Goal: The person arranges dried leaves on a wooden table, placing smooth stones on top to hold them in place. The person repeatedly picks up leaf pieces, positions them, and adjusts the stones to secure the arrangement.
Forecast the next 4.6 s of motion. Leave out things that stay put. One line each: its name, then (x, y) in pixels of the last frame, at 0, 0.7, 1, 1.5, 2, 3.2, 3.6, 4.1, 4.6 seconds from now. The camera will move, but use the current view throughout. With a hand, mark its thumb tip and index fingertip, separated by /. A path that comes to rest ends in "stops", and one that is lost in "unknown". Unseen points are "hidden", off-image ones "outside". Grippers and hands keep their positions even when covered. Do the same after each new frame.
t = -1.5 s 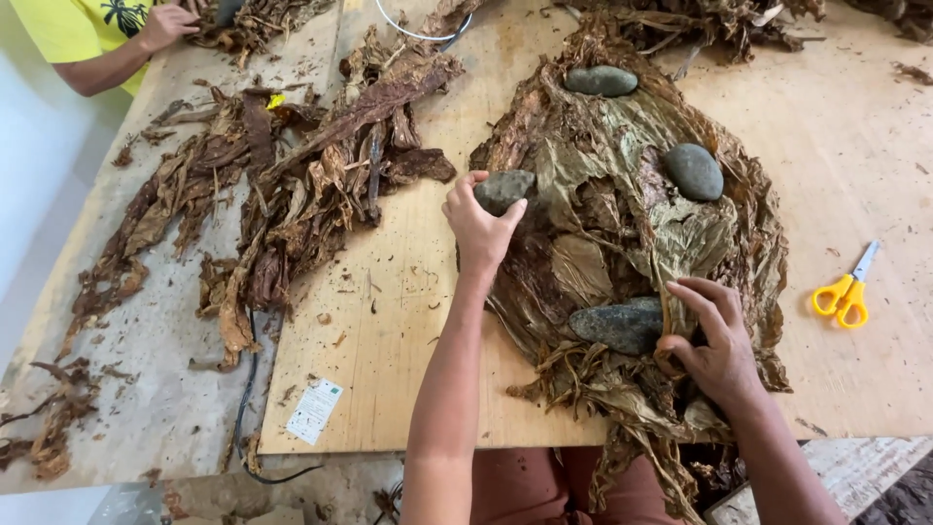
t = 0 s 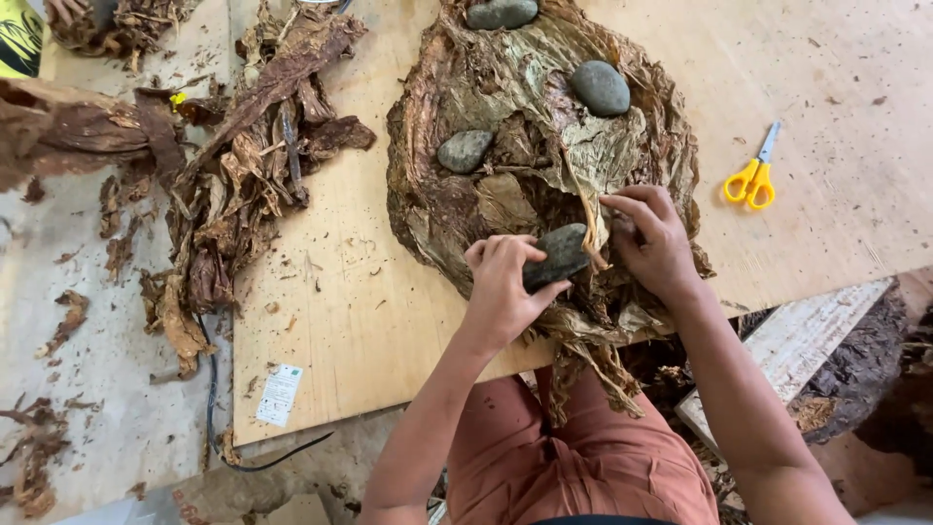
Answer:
large oblong dark gray stone: (555, 255) (526, 216) (587, 228) (586, 229) (583, 229) (574, 231) (581, 232) (579, 231) (561, 237)
left hand: (564, 288)/(539, 260) (547, 258)/(496, 224) (583, 239)/(569, 222) (584, 230)/(563, 215) (585, 231)/(570, 217) (572, 232)/(569, 213) (573, 228)/(565, 217) (576, 221)/(566, 213) (504, 197)/(511, 174)
right hand: (616, 220)/(602, 198) (600, 278)/(568, 266) (604, 295)/(576, 293) (603, 178)/(592, 152) (575, 145)/(587, 132) (492, 103)/(489, 76) (479, 121)/(485, 66) (479, 130)/(483, 97) (493, 122)/(493, 94)

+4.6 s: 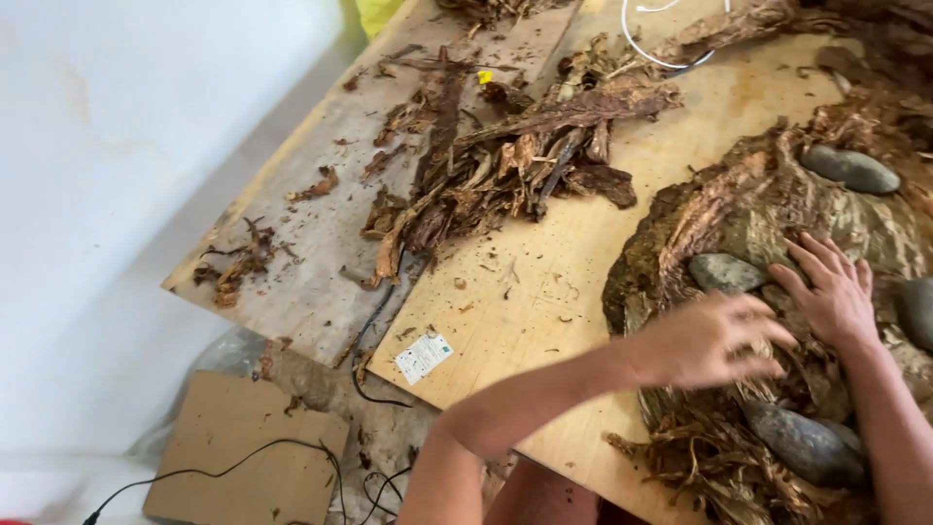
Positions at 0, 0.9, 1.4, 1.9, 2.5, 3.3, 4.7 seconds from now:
long reddish-brown dried leaf: (583, 109) (575, 84) outside (451, 40) (397, 193) (447, 245) (649, 239)
left hand: (782, 370)/(795, 348) (506, 83)/(494, 90) outside outside (386, 216)/(359, 183) (432, 276)/(428, 253) (715, 215)/(717, 196)
right hand: (774, 268)/(788, 240) (766, 273)/(780, 247) (760, 317)/(758, 291) (752, 342)/(751, 305) (606, 385)/(586, 351) (559, 414)/(520, 359) (726, 322)/(746, 271)

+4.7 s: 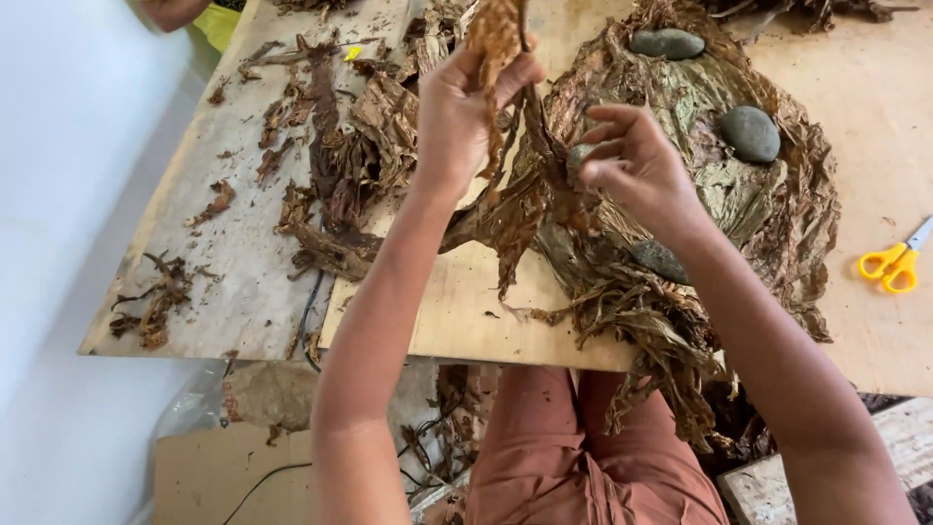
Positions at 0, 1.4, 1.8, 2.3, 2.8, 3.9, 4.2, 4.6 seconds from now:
long reddish-brown dried leaf: (518, 131) (771, 45) (651, 70) (671, 49) stops
smaller brown dried leaf piece: hidden hidden hidden (731, 172) (800, 40) (729, 163) (722, 162) (752, 152)
left hand: (535, 71)/(534, 57) (630, 60)/(618, 54) (620, 26)/outside (649, 191)/(667, 199) (627, 154)/(671, 164) (740, 183)/(724, 159) (723, 171)/(717, 177) (735, 182)/(733, 176)
right hand: (589, 171)/(590, 124) outside (735, 257)/(714, 232) (759, 170)/(753, 148) (784, 65)/(767, 51) (748, 164)/(741, 156) (733, 172)/(749, 162) (741, 170)/(746, 172)

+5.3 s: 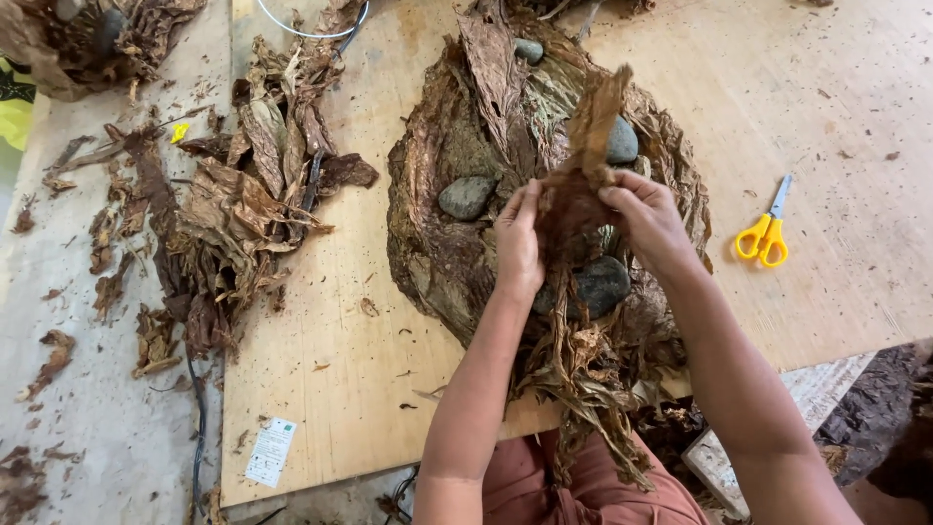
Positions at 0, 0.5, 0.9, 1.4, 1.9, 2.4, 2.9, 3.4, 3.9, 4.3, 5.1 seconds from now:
smaller brown dried leaf piece: (579, 197) (589, 181) (582, 203) (582, 224) (560, 205) (550, 175) (457, 225) (477, 217) (478, 199) (474, 209) (493, 223)
left hand: (535, 186)/(548, 187) (567, 192)/(559, 191) (538, 191)/(534, 186) (596, 210)/(564, 169) (496, 184)/(508, 185) (482, 138)/(504, 113) (404, 169)/(393, 182) (469, 201)/(430, 153) (468, 205)/(432, 165) (459, 178)/(447, 150) (483, 253)/(462, 178)
right hand: (607, 193)/(597, 183) (609, 179)/(614, 170) (633, 166)/(627, 166) (595, 190)/(600, 169) (603, 182)/(604, 164) (585, 223)/(585, 203) (609, 241)/(584, 216) (534, 254)/(513, 240) (537, 240)/(533, 230) (511, 293)/(505, 286) (476, 190)/(489, 140)

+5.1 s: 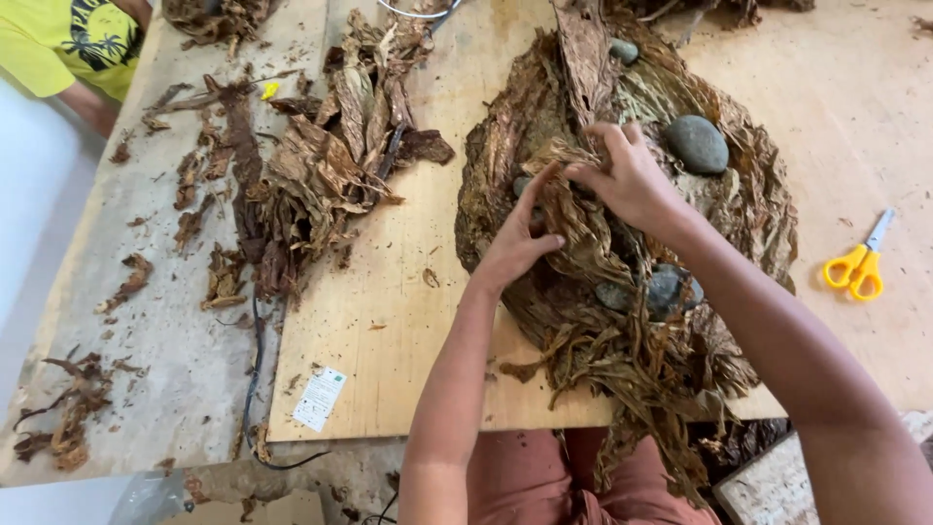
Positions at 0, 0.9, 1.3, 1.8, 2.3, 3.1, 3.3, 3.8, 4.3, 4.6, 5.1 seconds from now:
small gray-green stone: (523, 187) hidden hidden hidden hidden (544, 183) (549, 135) (521, 167) (535, 190) (554, 184) (554, 184)
long reddish-brown dried leaf: (585, 66) (585, 66) (585, 66) (585, 66) (585, 66) (585, 66) (585, 66) (585, 66) (585, 66) (585, 66) (650, 120)
smaller brown dried leaf piece: (579, 216) (564, 199) (560, 207) (561, 201) (558, 187) (620, 215) (597, 215) (565, 234) (559, 241) (552, 235) (550, 229)
left hand: (563, 244)/(557, 166) (554, 221)/(545, 173) (537, 237)/(522, 177) (533, 207)/(529, 178) (528, 202)/(535, 159) (601, 229)/(650, 242) (574, 216)/(582, 203) (531, 202)/(520, 186) (534, 223)/(513, 191) (507, 214)/(493, 187) (642, 241)/(651, 211)
right hand: (567, 180)/(588, 132) (561, 140)/(566, 136) (564, 155)/(564, 130) (564, 169)/(555, 149) (576, 167)/(567, 136) (553, 211)/(545, 170) (558, 165)/(569, 130) (536, 198)/(540, 155) (546, 215)/(536, 185) (659, 142)/(659, 126) (698, 173)/(708, 165)

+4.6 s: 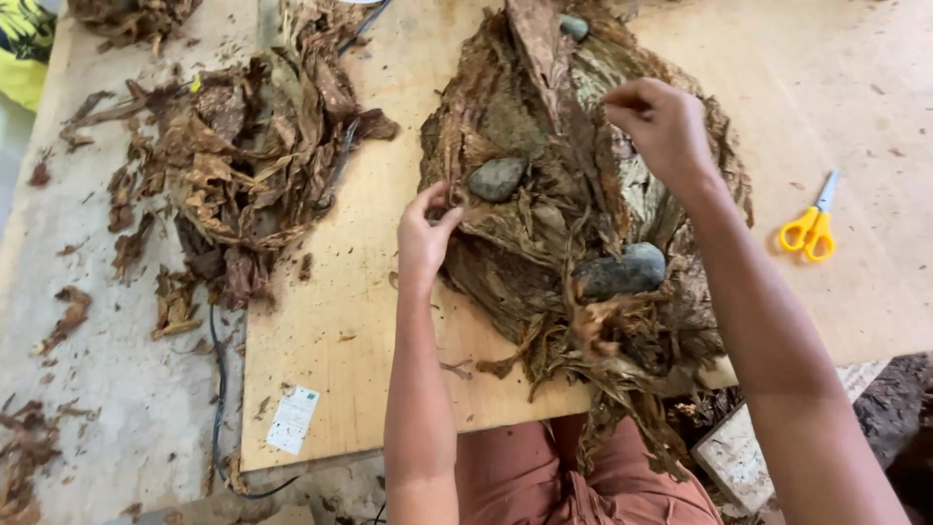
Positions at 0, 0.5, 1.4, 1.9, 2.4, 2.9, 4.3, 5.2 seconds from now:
long reddish-brown dried leaf: (544, 66) (599, 100) (588, 101) (599, 101) (603, 116) (420, 145) (561, 76) (575, 81)
left hand: (460, 210)/(443, 182) (596, 225)/(601, 194) (571, 134)/(544, 113) (557, 89)/(545, 68) (528, 81)/(526, 88) (463, 99)/(405, 94) (567, 187)/(560, 155) (641, 201)/(605, 125)
right hand: (603, 123)/(602, 106) (644, 151)/(653, 142) (653, 157)/(659, 122) (669, 134)/(688, 107) (691, 120)/(713, 100) (642, 158)/(639, 144) (624, 145)/(629, 108) (624, 143)/(617, 76)

